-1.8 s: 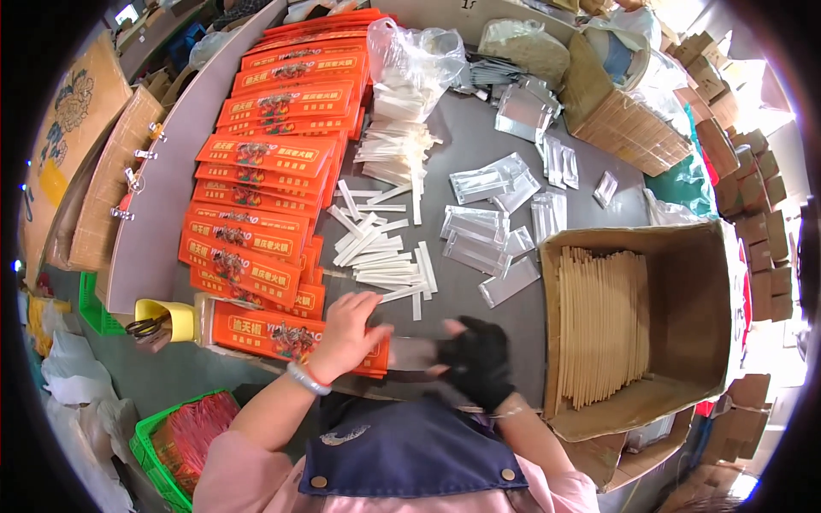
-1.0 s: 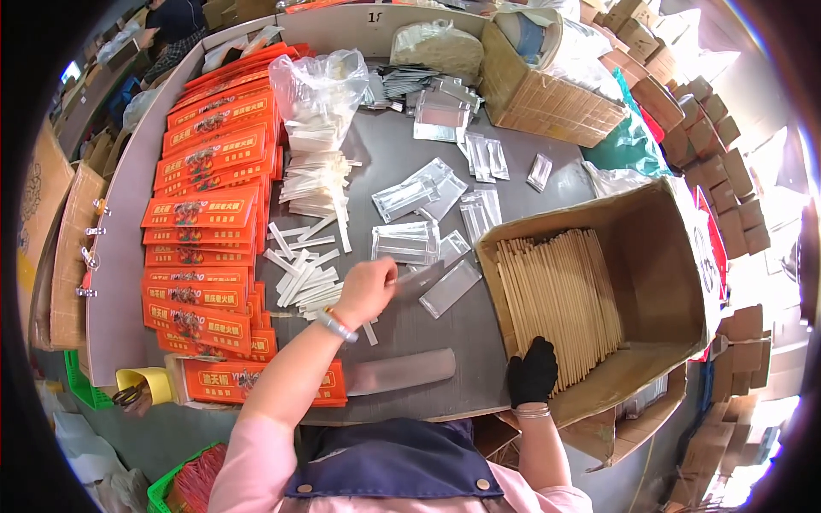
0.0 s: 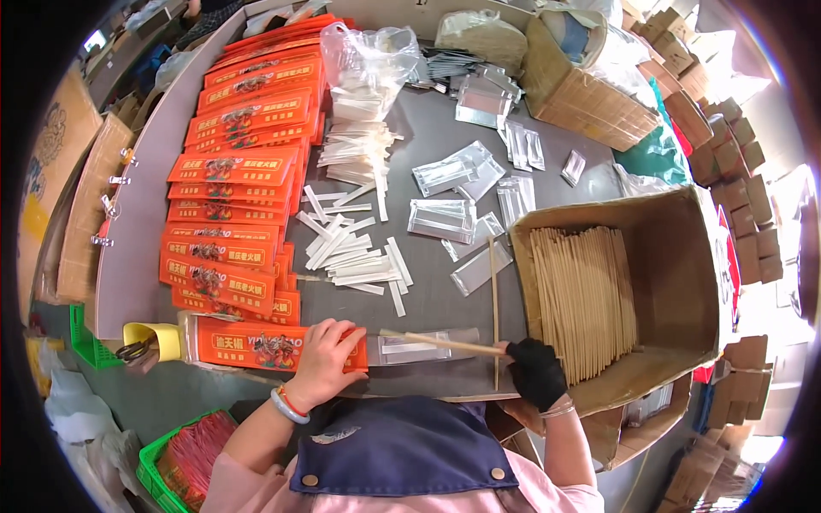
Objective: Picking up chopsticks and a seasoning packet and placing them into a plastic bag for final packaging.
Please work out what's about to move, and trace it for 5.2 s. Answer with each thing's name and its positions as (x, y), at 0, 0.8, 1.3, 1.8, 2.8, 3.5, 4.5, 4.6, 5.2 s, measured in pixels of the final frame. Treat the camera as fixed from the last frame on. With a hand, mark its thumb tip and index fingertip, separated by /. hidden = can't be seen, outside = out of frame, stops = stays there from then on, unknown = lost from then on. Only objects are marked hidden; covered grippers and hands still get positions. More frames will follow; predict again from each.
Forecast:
metal guide blade: (430, 346) (413, 344) (420, 350) (412, 356) (412, 356) (412, 356) (404, 347) (424, 316) (383, 355)
orange chopstick bag: (280, 349) (289, 350) (218, 236) (218, 236) (218, 236) (218, 236) (218, 236) (218, 236) hidden
orange chopstick bag: hidden hidden (274, 347) (274, 347) (274, 347) (274, 347) (271, 340) (249, 279) (215, 247)
stack of silvery packets: (443, 219) (443, 219) (443, 219) (443, 219) (413, 264) stops
left hand: (363, 374)/(364, 334) (379, 353)/(392, 340) (369, 355)/(330, 309) (360, 317)/(351, 289) (390, 285)/(388, 280) (408, 345)/(401, 329) (362, 357)/(369, 343) (320, 309)/(323, 297) (370, 358)/(334, 307)
right hand: (521, 356)/(516, 341) (436, 359)/(446, 321) (453, 373)/(469, 339) (431, 309)/(449, 271) (532, 329)/(546, 327) (535, 335)/(535, 324) (425, 367)/(436, 327) (445, 361)/(464, 322) (398, 381)/(409, 342)

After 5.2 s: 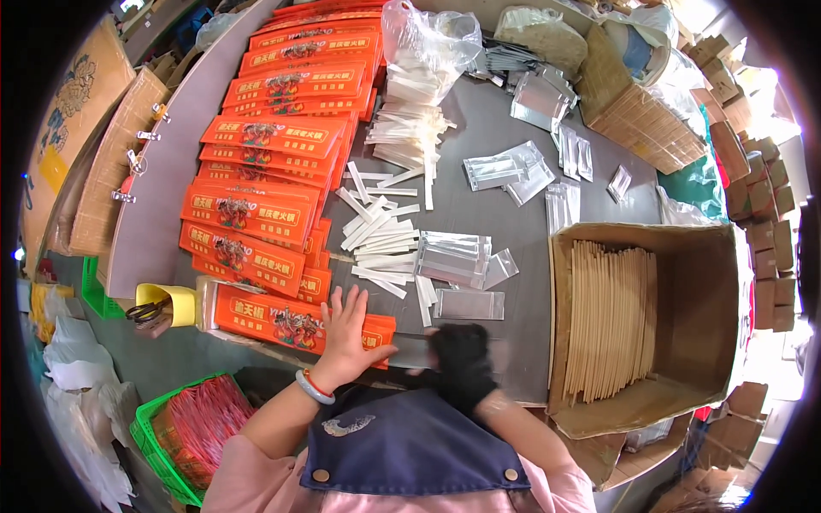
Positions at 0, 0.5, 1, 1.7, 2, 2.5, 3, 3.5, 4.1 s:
metal guide blade: (413, 350) (449, 341) (449, 341) (449, 341) (449, 341) (449, 341) (449, 341) (449, 341) (443, 338)
orange chopstick bag: (301, 327) (300, 327) (300, 327) (300, 327) (297, 326) (298, 327) (303, 324) (324, 329) (252, 223)
pair of wooden chopsticks: hidden hidden hidden (439, 340) (459, 337) (466, 337) (437, 332) hidden hidden
clear silvery packet: hidden hidden (479, 301) (441, 332) (441, 332) (441, 332) (435, 333) hidden hidden
left hand: (392, 347)/(363, 291) (381, 276)/(379, 273) (453, 314)/(458, 299) (390, 364)/(391, 317) (373, 360)/(373, 314) (376, 359)/(395, 329) (382, 355)/(395, 316) (411, 350)/(426, 311) (389, 337)/(359, 286)
right hand: (418, 375)/(435, 337) (561, 357)/(573, 357) (573, 357)/(576, 357) (489, 355)/(479, 341) (517, 347)/(506, 333) (529, 343)/(518, 332) (500, 337)/(486, 324) (434, 348)/(445, 321) (473, 370)/(491, 333)

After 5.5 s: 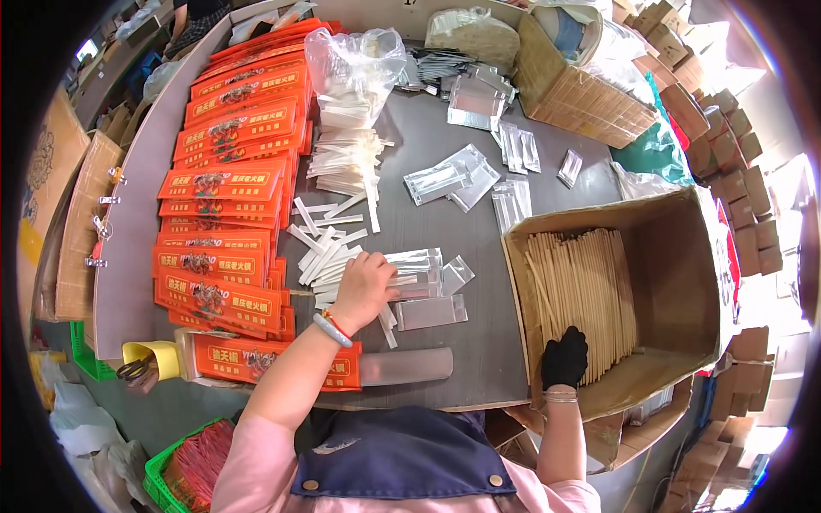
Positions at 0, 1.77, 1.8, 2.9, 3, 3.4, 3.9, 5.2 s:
metal guide blade: (405, 367) (413, 361) (413, 365) (413, 367) (413, 367) (413, 367) (414, 357) (427, 361)
orange chopstick bag: hidden (274, 361) (274, 361) (274, 361) (274, 361) (278, 368) (295, 364) (207, 245)
clear silvery packet: hidden hidden hidden (408, 279) (423, 312) (409, 364) hidden hidden
left hand: (392, 292)/(393, 276) (368, 369)/(329, 324) (368, 369)/(328, 322) (396, 296)/(393, 284) (401, 318)/(394, 309) (375, 395)/(373, 353) (382, 376)/(395, 356) (345, 301)/(341, 300)
right hand: (555, 342)/(564, 339) (446, 385)/(460, 349) (446, 389)/(458, 352) (559, 344)/(569, 336) (564, 343)/(572, 335) (463, 373)/(456, 360) (407, 382)/(417, 343) (535, 348)/(548, 343)

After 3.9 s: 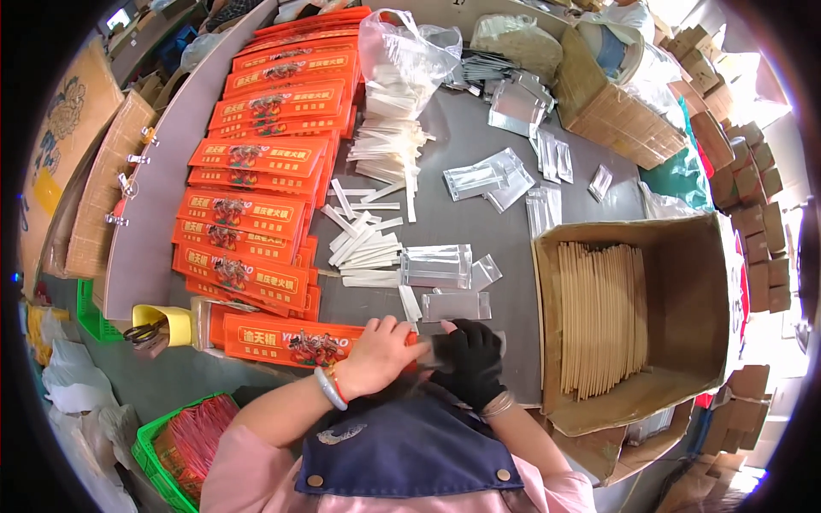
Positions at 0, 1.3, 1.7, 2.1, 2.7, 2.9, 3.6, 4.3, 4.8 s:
metal guide blade: (439, 349) (450, 354) (450, 354) (450, 354) (450, 354) (450, 354) (446, 343) (423, 364) (445, 354)
orange chopstick bag: (316, 344) (238, 213) (238, 213) (238, 213) (238, 213) (238, 213) hidden hidden hidden
orange chopstick bag: hidden (295, 340) (295, 340) (295, 340) (301, 343) (316, 344) (238, 275) stops
clear silvery packet: (455, 305) (455, 305) (463, 311) (443, 355) (432, 352) (431, 347) hidden hidden hidden
left hand: (402, 365)/(417, 346) (374, 286)/(369, 285) (441, 312)/(439, 301) (413, 363)/(414, 347) (393, 378)/(397, 337) (402, 373)/(409, 330) (364, 335)/(349, 292) (389, 357)/(355, 305) (364, 282)/(363, 280)
right hand: (426, 374)/(442, 336) (551, 354)/(565, 351) (556, 355)/(564, 351) (561, 351)/(569, 350) (479, 366)/(475, 352) (475, 353)/(479, 339) (465, 372)/(489, 340) (440, 387)/(456, 350) (559, 348)/(572, 344)

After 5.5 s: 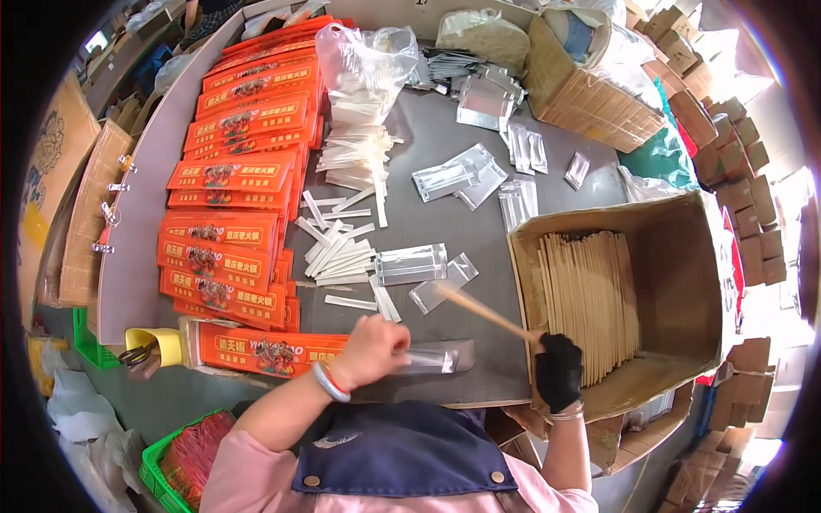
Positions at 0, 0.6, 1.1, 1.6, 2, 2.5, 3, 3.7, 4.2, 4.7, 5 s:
metal guide blade: (434, 357) (434, 357) (445, 317) (400, 366) (415, 360) (415, 360) (415, 360) (415, 360) (415, 360) (408, 358) (428, 332)
orange chopstick bag: (280, 351) (307, 357) (245, 259) (221, 235) (221, 235) (221, 235) (221, 235) (221, 235) (221, 235) (221, 235) hidden
orange chopstick bag: hidden hidden (281, 355) (281, 353) (276, 353) (276, 353) (276, 353) (280, 352) (303, 354) (280, 353) (210, 257)
pair of wooden chopsticks: (489, 314) (419, 352) hidden hidden hidden hidden hidden hidden hidden hidden hidden
clear silvery packet: hidden hidden hidden hidden hidden hidden (424, 270) (411, 362) hidden hidden hidden
left hand: (406, 362)/(400, 345) (392, 380)/(395, 338) (320, 297)/(325, 278) (371, 362)/(334, 310) (344, 307)/(341, 298) (375, 288)/(370, 283) (398, 286)/(401, 261) (377, 379)/(374, 344) (386, 376)/(391, 336) (375, 360)/(387, 349) (327, 320)/(313, 286)
right hand: (540, 347)/(539, 335) (430, 358)/(437, 344) (463, 363)/(479, 330) (419, 387)/(429, 349) (530, 332)/(541, 329) (517, 351)/(527, 350) (547, 344)/(554, 341) (491, 364)/(488, 349) (419, 363)/(423, 348) (421, 371)/(429, 331) (456, 365)/(475, 331)

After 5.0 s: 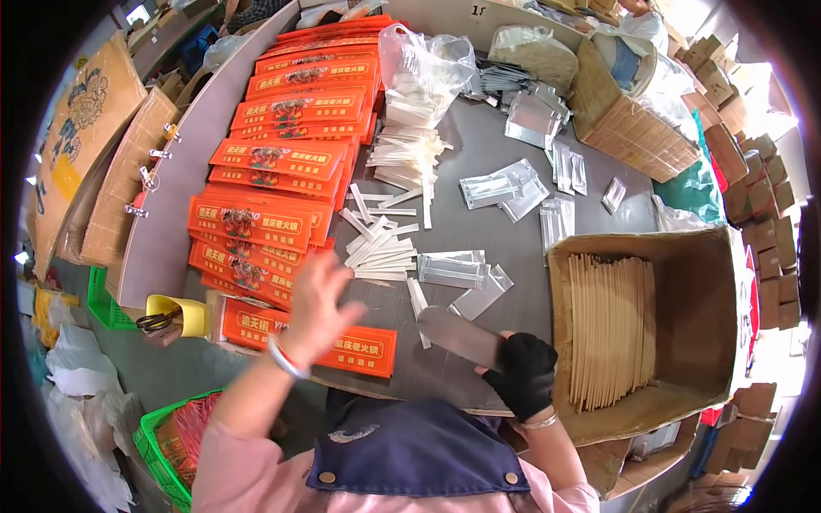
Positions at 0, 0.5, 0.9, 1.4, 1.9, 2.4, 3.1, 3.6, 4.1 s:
metal guide blade: (459, 336) (412, 362) (440, 362) (440, 362) (440, 362) (440, 362) (444, 359) (440, 366) (440, 366)
orange chopstick bag: (305, 339) (308, 338) (304, 338) (304, 338) (306, 338) (333, 346) (246, 248) stops
clear silvery packet: hidden hidden hidden (456, 277) (436, 363) hidden hidden hidden hidden
left hand: (360, 312)/(351, 277) (395, 359)/(369, 307) (410, 313)/(409, 310) (440, 286)/(444, 266) (403, 372)/(403, 337) (417, 374)/(429, 338) (397, 361)/(366, 309) (423, 324)/(424, 298) (424, 302)/(423, 298)
right hand: (481, 372)/(504, 340) (418, 387)/(432, 348) (567, 357)/(581, 354) (581, 363)/(589, 355) (515, 377)/(512, 362) (438, 370)/(450, 349) (470, 384)/(488, 351) (492, 360)/(509, 342) (569, 364)/(581, 362)

